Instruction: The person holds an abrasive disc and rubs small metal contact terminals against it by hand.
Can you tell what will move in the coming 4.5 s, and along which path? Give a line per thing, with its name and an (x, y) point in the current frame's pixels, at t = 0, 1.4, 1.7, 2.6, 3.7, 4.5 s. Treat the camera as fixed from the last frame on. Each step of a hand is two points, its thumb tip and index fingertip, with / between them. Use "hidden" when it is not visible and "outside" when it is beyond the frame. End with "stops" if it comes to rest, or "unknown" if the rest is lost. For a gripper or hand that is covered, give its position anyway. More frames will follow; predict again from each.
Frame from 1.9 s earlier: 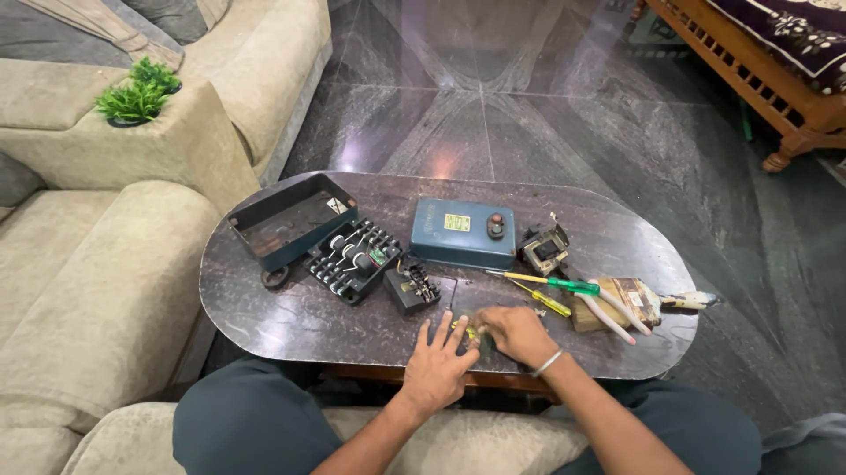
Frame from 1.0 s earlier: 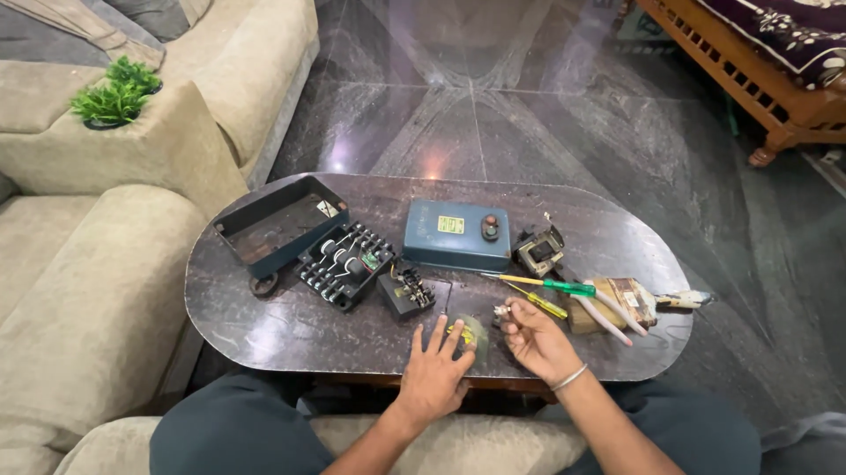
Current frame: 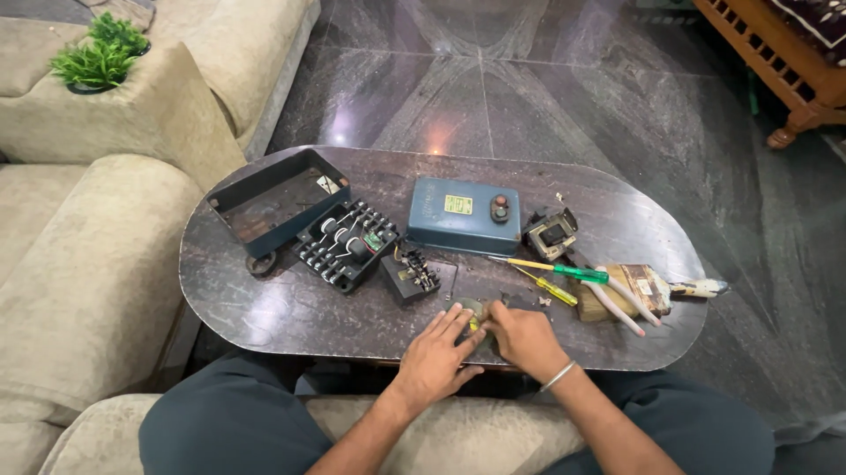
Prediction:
small metal contact terminal: hidden hidden hidden hidden (491, 322) (474, 312)
left hand: (478, 371)/(483, 331) (476, 373)/(483, 335) (476, 373)/(484, 334) (475, 376)/(483, 340) (481, 328)/(483, 324) (474, 325)/(477, 317)
right hand: (487, 325)/(492, 316) (491, 313)/(495, 308) (491, 313)/(494, 308) (493, 324)/(493, 320) (505, 316)/(497, 314) (481, 328)/(478, 322)

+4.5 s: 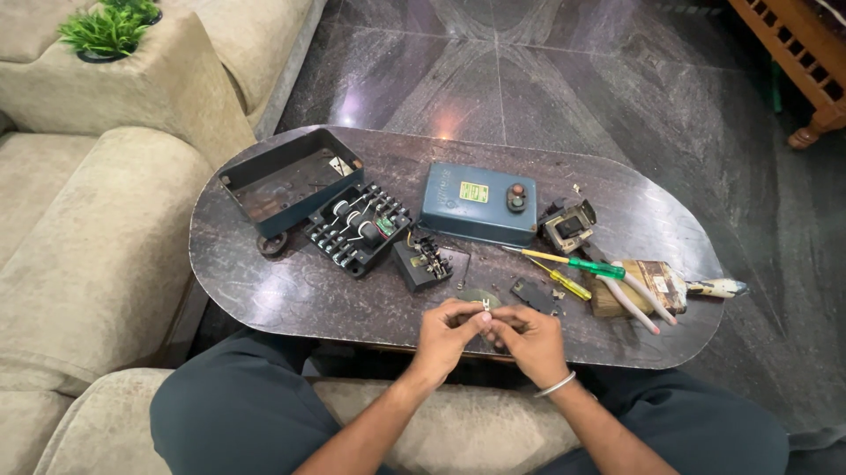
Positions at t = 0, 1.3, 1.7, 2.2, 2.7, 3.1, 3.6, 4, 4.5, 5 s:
round grey-green abrasive disc with yellow label: (476, 302) (491, 331) (499, 325) (509, 317) (504, 315) (504, 318) (509, 313) (512, 320) (519, 307) (491, 322)
small metal contact terminal: (485, 305) (468, 298) (465, 295) hidden hidden hidden hidden hidden (463, 293) (434, 274)
left hand: (485, 318)/(488, 310) (468, 306)/(465, 300) (465, 305)/(463, 301) (483, 319)/(483, 310) (494, 328)/(495, 322) (496, 333)/(497, 333) (492, 325)/(492, 327) (494, 328)/(491, 331) (468, 300)/(471, 302) (436, 281)/(440, 280)
right hand: (491, 321)/(488, 315) (485, 369)/(491, 313) (493, 336)/(494, 326) (519, 302)/(517, 287) (509, 301)/(503, 290) (508, 302)/(503, 295) (512, 297)/(513, 286) (506, 304)/(507, 283) (514, 310)/(522, 276) (509, 324)/(503, 318)

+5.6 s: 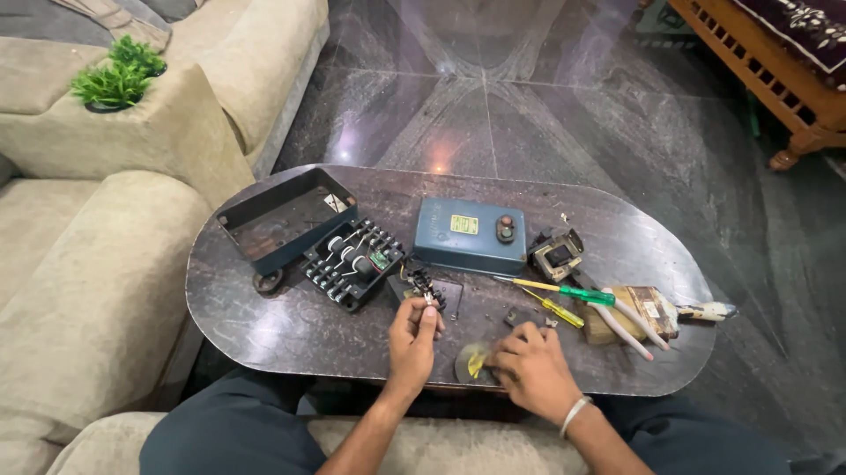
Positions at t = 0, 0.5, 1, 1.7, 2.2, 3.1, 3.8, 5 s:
round grey-green abrasive disc with yellow label: (477, 364) (527, 309) (524, 332) (512, 341) (512, 338) (512, 334) (496, 338) (501, 343)
small metal contact terminal: (431, 302) (455, 314) (474, 330) (482, 336) (481, 335) (478, 331) hidden (479, 335)
left hand: (434, 310)/(439, 308) (456, 322)/(460, 321) (475, 338)/(479, 335) (482, 344)/(483, 338) (481, 344)/(485, 338) (478, 342)/(483, 337) (468, 334)/(474, 327) (480, 345)/(482, 334)
right hand: (504, 377)/(491, 365) (537, 322)/(533, 310) (522, 328)/(523, 309) (503, 335)/(509, 305) (507, 340)/(516, 299) (511, 333)/(513, 312) (508, 354)/(502, 332) (500, 338)/(501, 326)

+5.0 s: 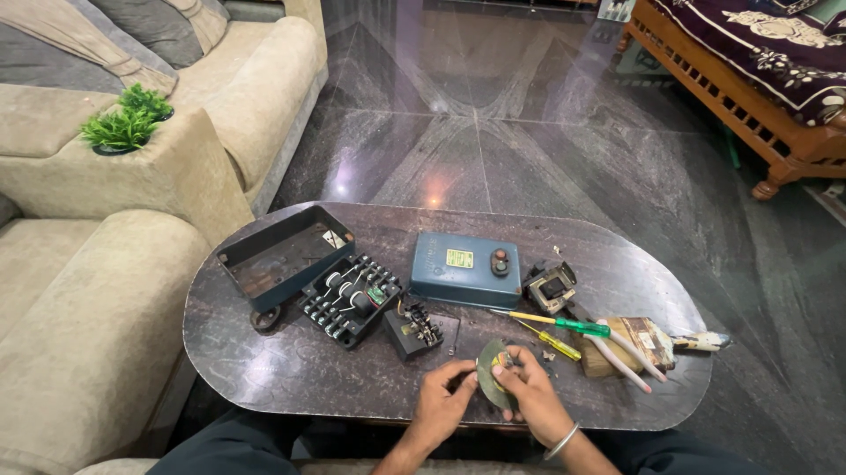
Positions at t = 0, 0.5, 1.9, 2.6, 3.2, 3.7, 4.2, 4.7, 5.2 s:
round grey-green abrasive disc with yellow label: (498, 373) (507, 373) (495, 384) (490, 390) (497, 383) (498, 378) (494, 387) (492, 387) (498, 377)
right hand: (498, 369)/(498, 356) (503, 363)/(503, 354) (488, 379)/(488, 361) (482, 387)/(479, 367) (490, 376)/(490, 360) (492, 371)/(491, 353) (486, 380)/(482, 366) (485, 382)/(478, 368) (493, 370)/(492, 352)

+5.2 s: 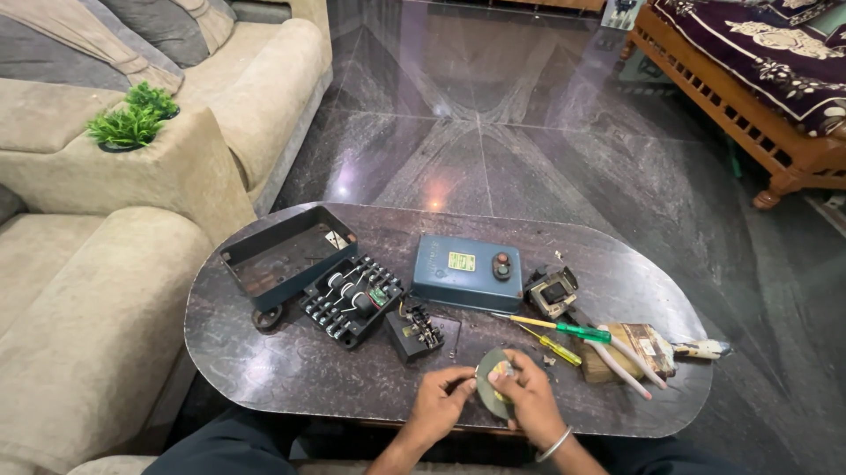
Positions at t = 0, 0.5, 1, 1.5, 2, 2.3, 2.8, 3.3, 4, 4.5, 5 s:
right hand: (494, 375)/(493, 358) (486, 387)/(481, 374) (491, 381)/(492, 360) (487, 389)/(482, 373) (492, 378)/(493, 358) (492, 379)/(490, 362) (490, 383)/(488, 365) (481, 384)/(480, 358) (485, 384)/(485, 351) (489, 382)/(488, 350) (486, 388)/(485, 358)

